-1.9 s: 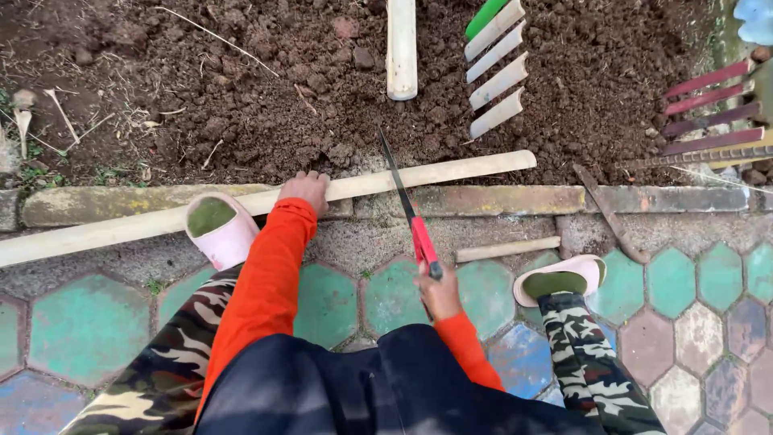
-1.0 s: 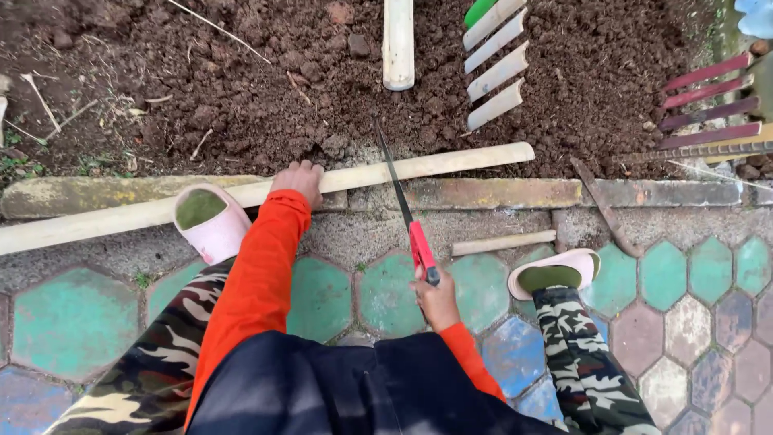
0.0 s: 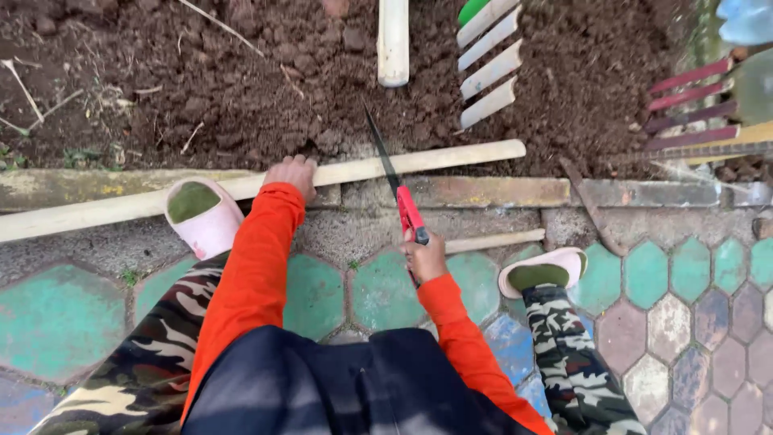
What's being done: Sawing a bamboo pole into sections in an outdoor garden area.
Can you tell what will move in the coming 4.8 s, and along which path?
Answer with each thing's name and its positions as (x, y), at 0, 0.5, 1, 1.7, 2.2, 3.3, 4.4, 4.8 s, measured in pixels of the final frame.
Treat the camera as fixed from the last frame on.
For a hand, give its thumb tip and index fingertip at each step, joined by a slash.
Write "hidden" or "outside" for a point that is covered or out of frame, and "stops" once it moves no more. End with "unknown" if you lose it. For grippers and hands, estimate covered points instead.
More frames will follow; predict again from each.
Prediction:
hand saw with red handle: (400, 190) (395, 177) (404, 213) (394, 182) (394, 184) (397, 185) (405, 207) (400, 196)
right hand: (404, 248)/(410, 244) (396, 230)/(400, 225) (412, 277)/(418, 271) (398, 236)/(402, 231) (400, 239)/(404, 235) (398, 243)/(404, 240) (407, 249)/(410, 251) (404, 252)/(407, 245)

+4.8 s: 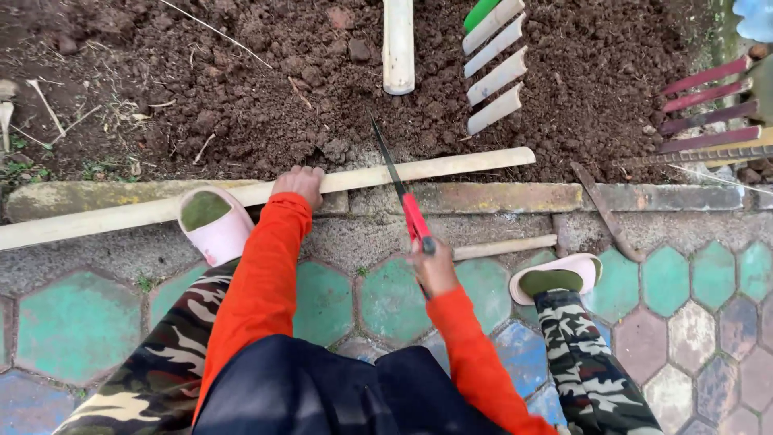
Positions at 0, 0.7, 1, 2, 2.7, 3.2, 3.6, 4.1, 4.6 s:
hand saw with red handle: (406, 197) (399, 179) (402, 193) (400, 186) (410, 200) (402, 184) (399, 172) (402, 181) (409, 205)
right hand: (410, 253)/(414, 247) (400, 244)/(405, 240) (402, 249)/(407, 247) (403, 240)/(404, 236) (411, 254)/(416, 249) (404, 239)/(409, 234) (407, 234)/(407, 230) (403, 236)/(409, 230) (408, 266)/(416, 258)

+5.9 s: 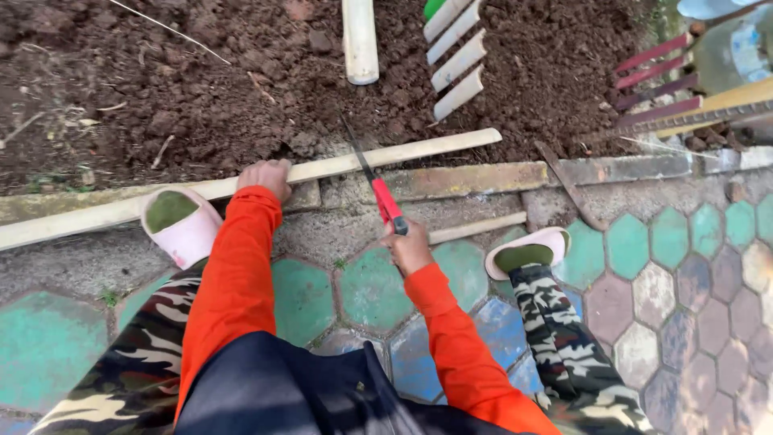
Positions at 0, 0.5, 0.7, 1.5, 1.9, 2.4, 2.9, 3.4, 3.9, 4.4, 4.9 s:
hand saw with red handle: (377, 182) (382, 191) (383, 195) (366, 179) (370, 179) (370, 181) (369, 169) (375, 193) (381, 212) (379, 212) (370, 186)
left hand: (287, 185)/(287, 170) (280, 178)/(282, 171) (286, 177)/(286, 167) (304, 183)/(300, 166) (306, 181)/(304, 167) (308, 188)/(302, 166) (307, 190)/(303, 169) (306, 188)/(301, 170) (307, 189)/(301, 168) (306, 193)/(301, 173) (306, 194)/(303, 175)
right hand: (383, 239)/(389, 235) (389, 250)/(397, 247) (389, 254)/(396, 251) (380, 234)/(384, 234) (377, 227)/(378, 229) (379, 242)/(384, 237) (372, 226)/(377, 219) (379, 254)/(386, 246) (382, 269)/(387, 261) (382, 270)/(388, 261) (376, 248)/(381, 239)

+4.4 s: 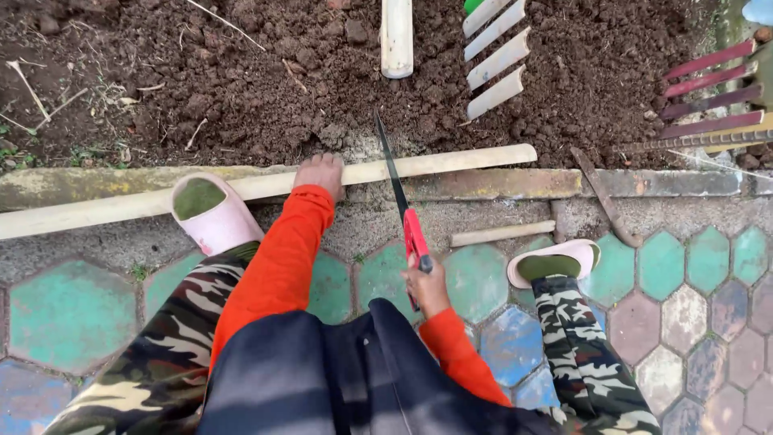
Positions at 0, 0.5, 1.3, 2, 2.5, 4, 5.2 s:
hand saw with red handle: (407, 213) (401, 185) (406, 208) (408, 209) (416, 227) (399, 171) (402, 182)
right hand: (405, 271)/(412, 262) (401, 248)/(407, 239) (404, 264)/(410, 257) (404, 265)/(411, 259) (416, 288)/(424, 282) (400, 229)/(406, 222) (401, 238)/(408, 236)

